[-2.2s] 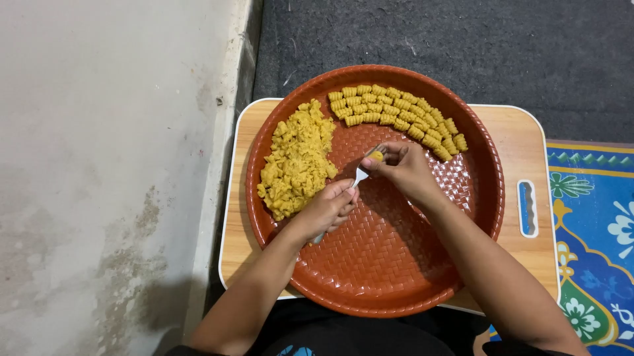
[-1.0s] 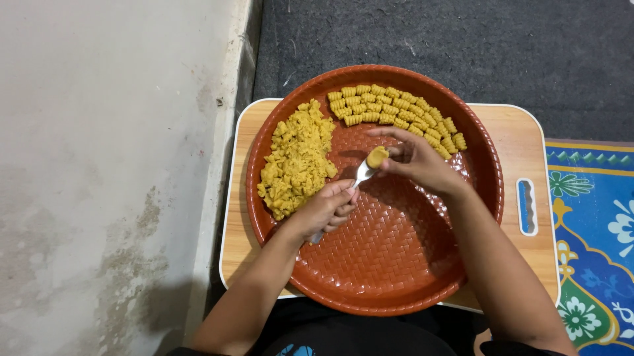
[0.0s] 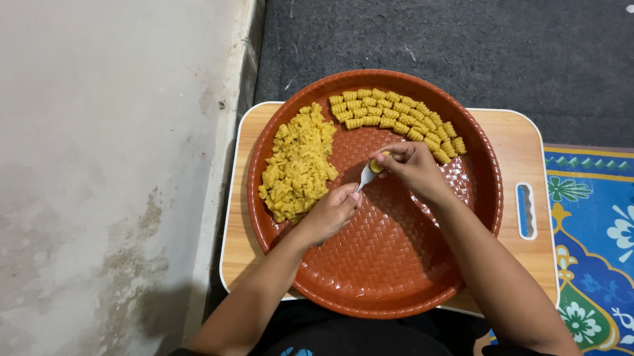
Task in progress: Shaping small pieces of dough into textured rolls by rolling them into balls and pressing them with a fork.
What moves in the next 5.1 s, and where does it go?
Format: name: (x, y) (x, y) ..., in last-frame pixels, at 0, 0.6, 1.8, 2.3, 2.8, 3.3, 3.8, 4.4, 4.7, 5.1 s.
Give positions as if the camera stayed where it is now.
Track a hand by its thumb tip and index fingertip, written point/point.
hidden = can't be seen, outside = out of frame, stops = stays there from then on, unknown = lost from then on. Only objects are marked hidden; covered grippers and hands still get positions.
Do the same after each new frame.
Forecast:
ridged yellow dough piece: (378, 163) (378, 163) (377, 161) (373, 156) (379, 156) (383, 154) (376, 161) (375, 156) (374, 155) (370, 152)
right hand: (377, 156)/(374, 154) (381, 150)/(373, 153) (391, 156)/(383, 147) (373, 160)/(375, 132) (364, 163)/(370, 142) (364, 159)/(370, 152) (370, 151)/(369, 154) (387, 142)/(375, 137) (396, 141)/(377, 139) (370, 163)/(374, 157)

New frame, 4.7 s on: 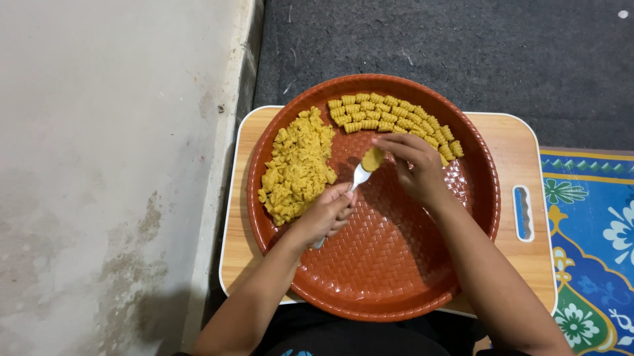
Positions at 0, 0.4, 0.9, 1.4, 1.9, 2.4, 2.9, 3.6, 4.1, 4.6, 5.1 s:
ridged yellow dough piece: (372, 159) (369, 156) (366, 152) (364, 149) (364, 146) (361, 155) (351, 161) (354, 159) (462, 126) (467, 162) (464, 159)
right hand: (394, 145)/(376, 143) (369, 167)/(372, 161) (365, 161)/(368, 160) (367, 154)/(364, 155) (368, 150)/(365, 150) (367, 152)/(366, 147) (362, 159)/(360, 157) (360, 161)/(361, 151) (463, 129)/(465, 128) (464, 163)/(474, 163) (467, 155)/(474, 153)

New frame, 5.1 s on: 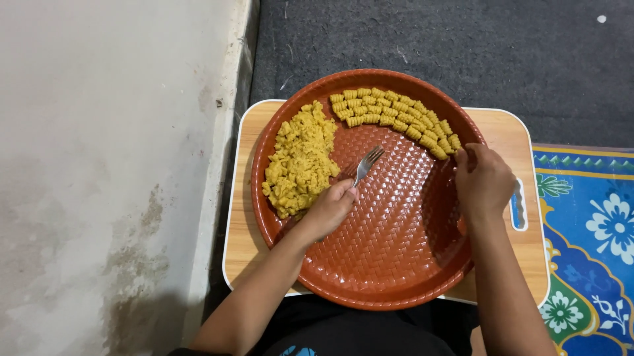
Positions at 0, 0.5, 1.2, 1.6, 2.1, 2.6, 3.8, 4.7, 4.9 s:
metal fork: (350, 191) (348, 220) (340, 220) stops
round brown tray: (371, 189) (371, 189) (371, 189) (373, 184) (380, 183) (410, 174) (366, 185) (367, 196) (371, 190)
wooden lap table: (384, 204) (384, 204) (384, 204) (383, 198) (395, 197) (427, 185) (382, 199) stops
left hand: (351, 193)/(357, 203) (348, 219)/(350, 206) (261, 190)/(242, 173) (277, 188)/(239, 172) (262, 192)/(226, 173) (254, 188)/(222, 159) (256, 190)/(225, 173) (252, 187)/(246, 188) (255, 188)/(249, 185)
right hand: (462, 153)/(469, 150) (481, 174)/(484, 163) (490, 192)/(525, 179) (483, 191)/(502, 177) (513, 179)/(541, 160) (573, 182)/(590, 148) (495, 202)/(531, 190) (484, 187)/(490, 161) (467, 164)/(492, 142)

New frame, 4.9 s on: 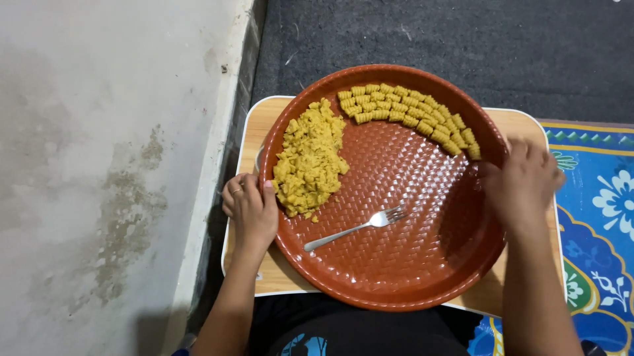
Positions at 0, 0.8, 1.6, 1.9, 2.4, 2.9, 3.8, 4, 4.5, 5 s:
left hand: (268, 184)/(261, 180) (328, 159)/(328, 154) (346, 170)/(337, 156) (332, 164)/(329, 152) (334, 164)/(329, 161) (318, 162)/(318, 150) (328, 161)/(328, 153) (330, 162)/(330, 152) (332, 163)/(330, 161) (318, 159)/(315, 157)
right hand: (483, 163)/(509, 142) (337, 177)/(328, 178) (345, 154)/(344, 150) (336, 177)/(335, 138) (336, 163)/(335, 155) (348, 149)/(341, 141) (342, 162)/(338, 151) (340, 161)/(334, 151) (334, 165)/(335, 148) (338, 169)/(338, 150)

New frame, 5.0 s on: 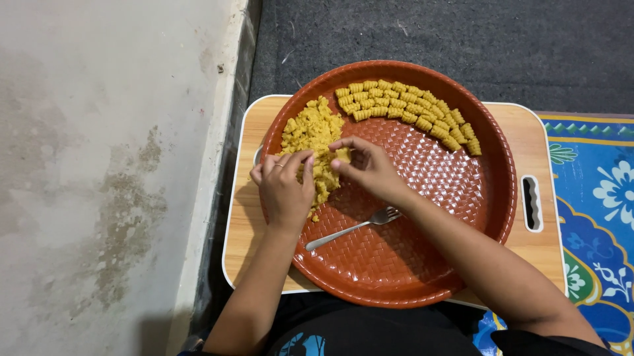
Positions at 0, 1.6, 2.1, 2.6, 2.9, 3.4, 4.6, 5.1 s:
yellow dough ball: (341, 156) hidden hidden hidden (482, 216) (467, 217) stops
left hand: (313, 159)/(310, 156) (393, 160)/(436, 174) (432, 214)/(445, 199) (430, 174)/(458, 195) (442, 162)/(481, 163) (301, 150)/(309, 142) (321, 168)/(315, 157) (326, 171)/(322, 164)
right hand: (334, 169)/(333, 149) (340, 234)/(339, 179) (359, 234)/(365, 233) (399, 224)/(400, 157) (515, 200)/(535, 126) (321, 201)/(319, 189) (328, 161)/(321, 149) (327, 165)/(326, 156)

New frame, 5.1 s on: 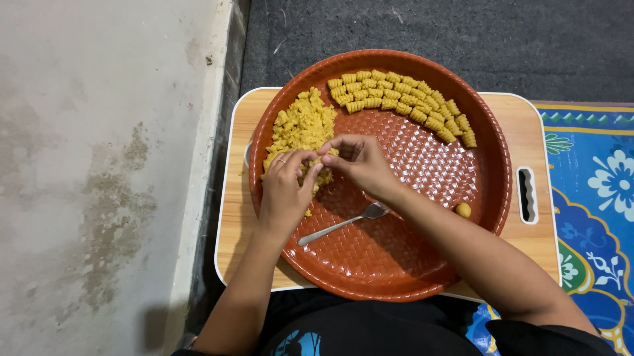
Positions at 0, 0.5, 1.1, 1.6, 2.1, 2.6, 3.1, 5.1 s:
yellow dough ball: (330, 153) (333, 141) (341, 154) (368, 184) (399, 217) hidden hidden hidden
left hand: (319, 165)/(315, 158) (291, 153)/(290, 147) (316, 152)/(329, 123) (356, 159)/(382, 144) (401, 163)/(425, 168) (390, 150)/(448, 173) (398, 175)/(435, 171) (398, 169)/(432, 173)
right hand: (320, 159)/(319, 150) (327, 146)/(320, 136) (345, 158)/(340, 149) (351, 175)/(340, 123) (368, 134)/(356, 130) (332, 238)/(321, 189) (364, 210)/(359, 140) (378, 226)/(378, 167)

